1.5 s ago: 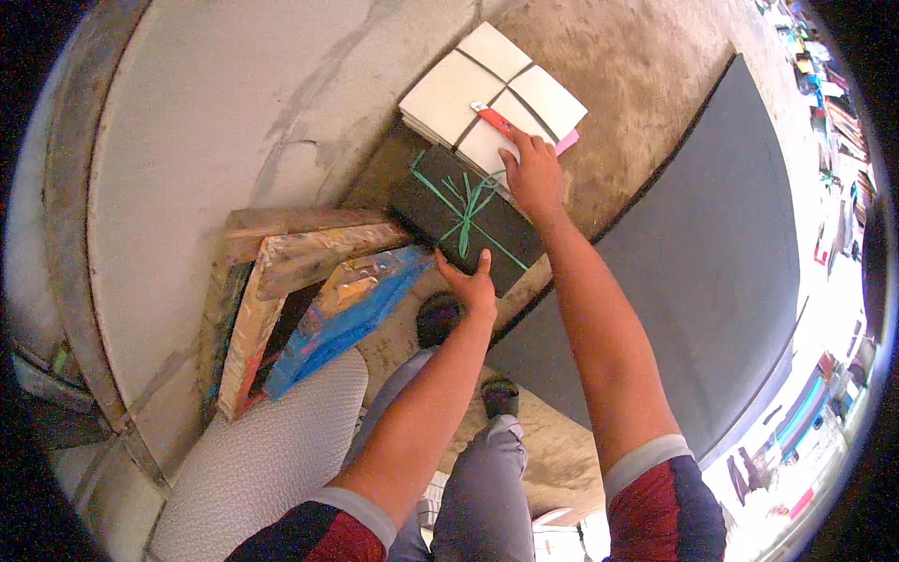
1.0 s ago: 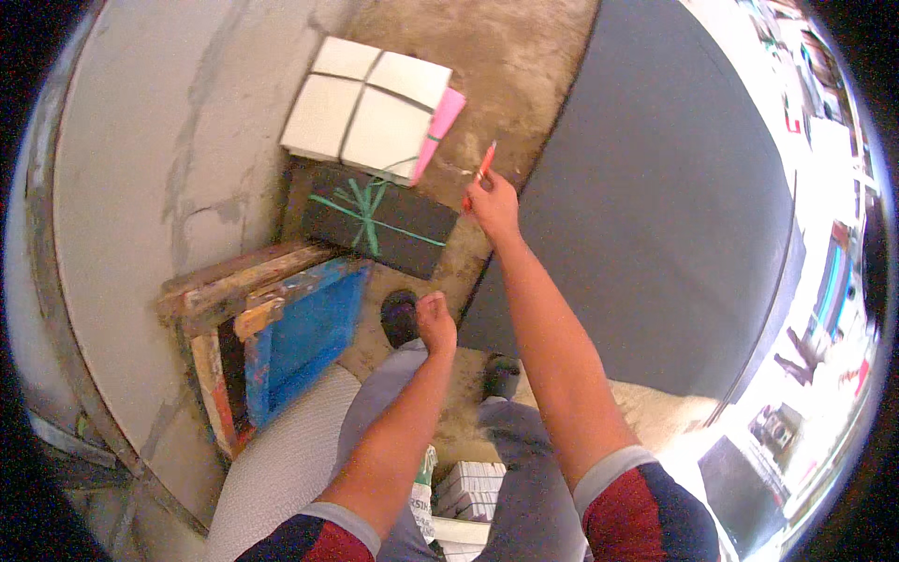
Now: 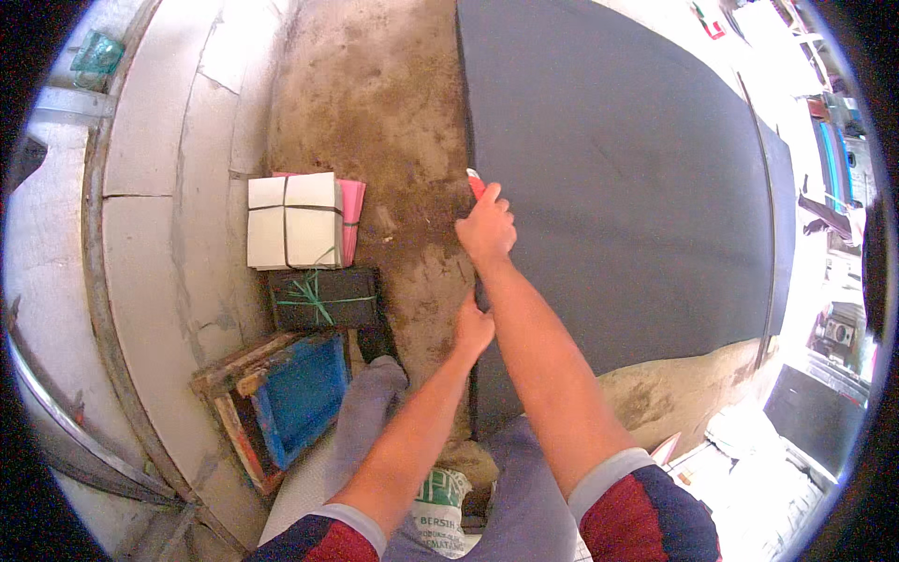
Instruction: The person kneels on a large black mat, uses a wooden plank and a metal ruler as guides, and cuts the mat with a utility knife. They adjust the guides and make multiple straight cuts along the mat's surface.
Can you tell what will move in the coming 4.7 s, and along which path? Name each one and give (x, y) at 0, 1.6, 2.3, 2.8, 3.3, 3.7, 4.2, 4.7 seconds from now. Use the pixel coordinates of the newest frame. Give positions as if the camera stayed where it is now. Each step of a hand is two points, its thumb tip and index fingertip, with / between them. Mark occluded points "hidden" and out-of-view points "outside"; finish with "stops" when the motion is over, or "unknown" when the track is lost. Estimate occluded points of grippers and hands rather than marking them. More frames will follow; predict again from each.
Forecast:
red utility knife: (479, 190) (435, 275) (649, 430) (689, 491) (728, 478) (755, 468) (778, 435) (767, 426)
large black mat: (632, 197) (598, 209) (594, 171) stops
left hand: (503, 301)/(483, 283) (412, 330)/(392, 315) (533, 453)/(522, 437) (574, 508)/(563, 488) (646, 493)/(637, 479) (704, 468)/(700, 455) (734, 433)/(728, 424) (721, 448)/(714, 440)
right hand: (470, 218)/(495, 201) (426, 277)/(441, 284) (648, 437)/(648, 429) (689, 497)/(680, 489) (728, 484)/(723, 477) (756, 472)/(751, 468) (779, 439)/(775, 435) (768, 429)/(764, 422)

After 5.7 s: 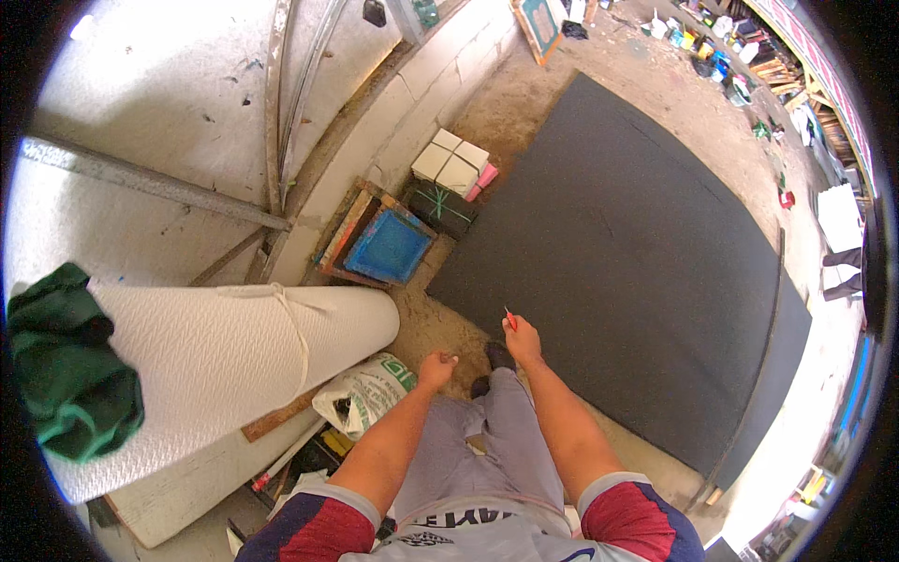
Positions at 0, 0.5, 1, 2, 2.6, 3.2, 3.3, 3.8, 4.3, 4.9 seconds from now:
red utility knife: (511, 322) (486, 247) (478, 239) (474, 240) (512, 231) (495, 209) (490, 205) (467, 210) (557, 337) (651, 465)
large black mat: (639, 267) (639, 267) (639, 267) (568, 237) (594, 232) (587, 215) (583, 212) (650, 277) stops
black bundle tied with green string: (442, 208) (442, 208) (442, 207) (424, 195) stops
left hand: (456, 359)/(445, 352) (452, 235)/(443, 229) (447, 214)/(433, 213) (454, 245)/(449, 236) (486, 274)/(485, 260) (467, 260)/(467, 245) (461, 254)/(462, 238) (433, 269)/(432, 257) (477, 345)/(475, 334) (620, 459)/(619, 450)
right hand: (502, 320)/(509, 322) (475, 246)/(477, 248) (470, 235)/(473, 236) (469, 237)/(474, 236) (492, 226)/(517, 231) (484, 214)/(506, 207) (479, 209)/(502, 201) (464, 214)/(473, 211) (547, 339)/(558, 332) (639, 470)/(648, 463)

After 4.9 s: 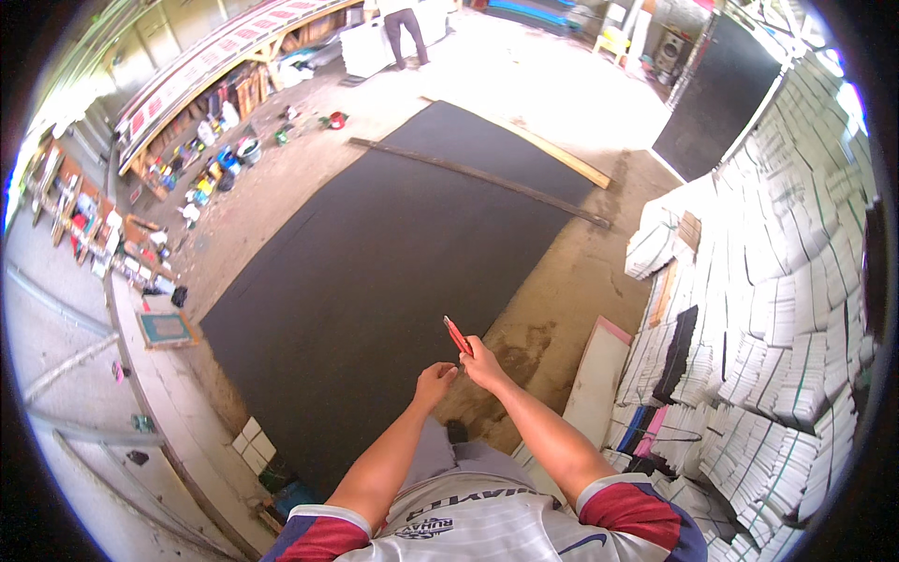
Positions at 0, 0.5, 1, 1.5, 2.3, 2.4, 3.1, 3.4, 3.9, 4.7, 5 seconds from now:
red utility knife: (461, 340) (502, 308) (573, 252) (620, 200) (613, 135) (612, 130) (617, 101) (604, 92) (576, 74) (519, 46) (491, 39)
left hand: (454, 370)/(452, 368) (499, 304)/(505, 313) (575, 248)/(575, 258) (621, 196)/(621, 204) (607, 128)/(608, 134) (605, 123)/(607, 128) (605, 94)/(606, 98) (592, 86)/(594, 90) (570, 70)/(570, 74) (519, 42)/(520, 46) (492, 37)/(493, 40)
right hand: (460, 354)/(461, 341) (508, 317)/(507, 322) (578, 268)/(573, 271) (628, 211)/(626, 216) (623, 140)/(620, 145) (623, 135)/(619, 139) (626, 104)/(625, 106) (612, 94)/(611, 96) (582, 75)/(581, 78) (527, 47)/(525, 50) (499, 39)/(495, 42)

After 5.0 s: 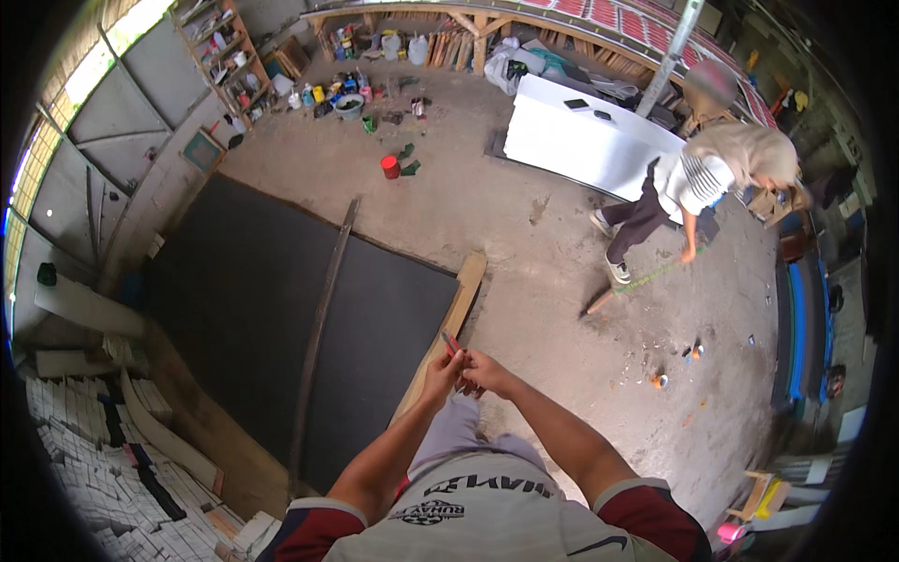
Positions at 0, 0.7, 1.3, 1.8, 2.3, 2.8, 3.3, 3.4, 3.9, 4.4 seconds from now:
red utility knife: (455, 348) (463, 223) (411, 158) (342, 132) (304, 120) (271, 99) (242, 100) (236, 96) (214, 91) (210, 81)
left hand: (461, 350)/(468, 353) (458, 215)/(465, 224) (416, 156)/(423, 162) (347, 128)/(354, 135) (307, 118)/(315, 122) (274, 99)/(279, 103) (245, 99)/(249, 103) (238, 95)/(241, 100) (215, 88)/(217, 90) (211, 79)/(213, 81)
right hand: (463, 368)/(458, 360) (473, 230)/(469, 234) (422, 158)/(423, 165) (352, 131)/(355, 132) (311, 118)/(317, 118) (276, 95)/(279, 96) (247, 95)/(250, 96) (240, 93)/(243, 93) (218, 84)/(222, 82) (212, 69)/(215, 60)

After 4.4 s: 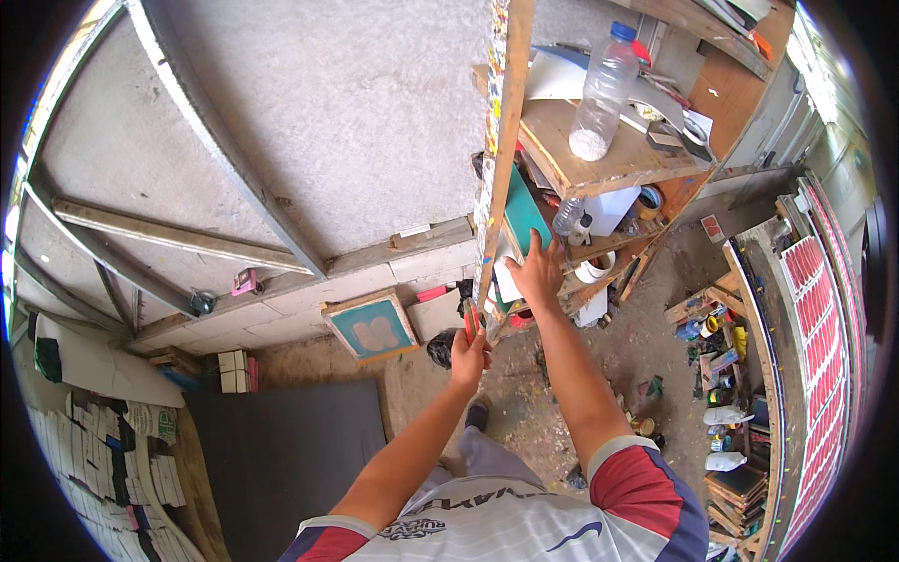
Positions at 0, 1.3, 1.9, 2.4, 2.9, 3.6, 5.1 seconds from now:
red utility knife: (472, 326) (513, 370) (528, 522) outside outside outside outside
teal rectangular template: (524, 214) (545, 354) (544, 554) outside outside outside outside
left hand: (480, 327)/(478, 336) (532, 386)/(534, 377) (527, 545)/(535, 533) outside outside outside outside
right hand: (507, 261)/(536, 231) (506, 415)/(532, 408) (489, 544)/(516, 561) outside outside outside outside

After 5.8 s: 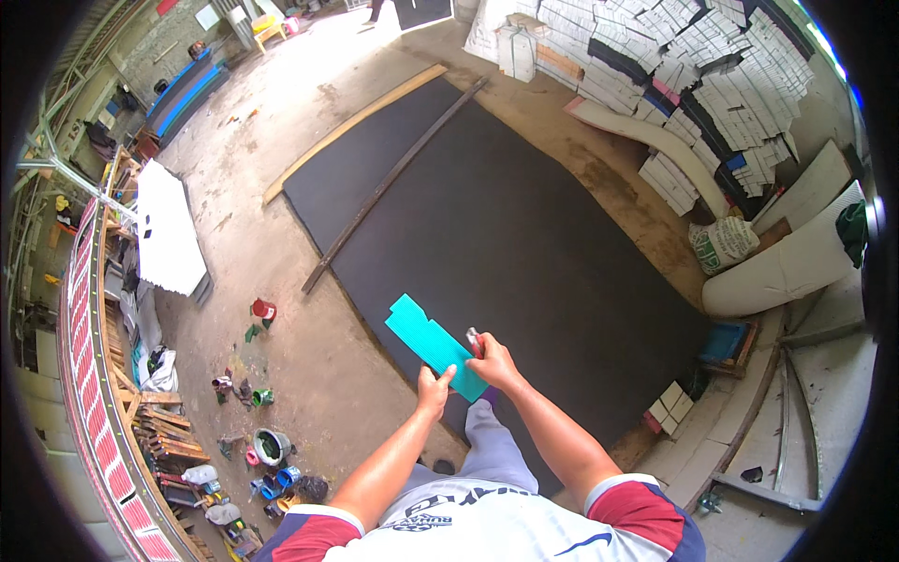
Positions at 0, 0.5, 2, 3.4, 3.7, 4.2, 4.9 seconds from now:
red utility knife: (476, 346) (487, 315) (374, 148) (431, 154) (419, 136) (409, 131) (371, 117)
long metal ruler: (389, 178) (389, 178) (389, 178) (405, 177) (388, 158) (380, 153) (388, 146)
teal rectangular template: (435, 347) (445, 314) (355, 161) (385, 156) stops
left hand: (454, 367)/(445, 358) (461, 338)/(453, 327) (364, 169)/(366, 176) (389, 203)/(380, 198) (369, 184)/(361, 177) (361, 176)/(355, 170) (365, 138)/(355, 139)
right hand: (466, 357)/(478, 349) (471, 327)/(480, 320) (371, 158)/(376, 151) (433, 155)/(426, 149) (421, 138)/(414, 131) (411, 133)/(407, 127) (372, 121)/(365, 115)

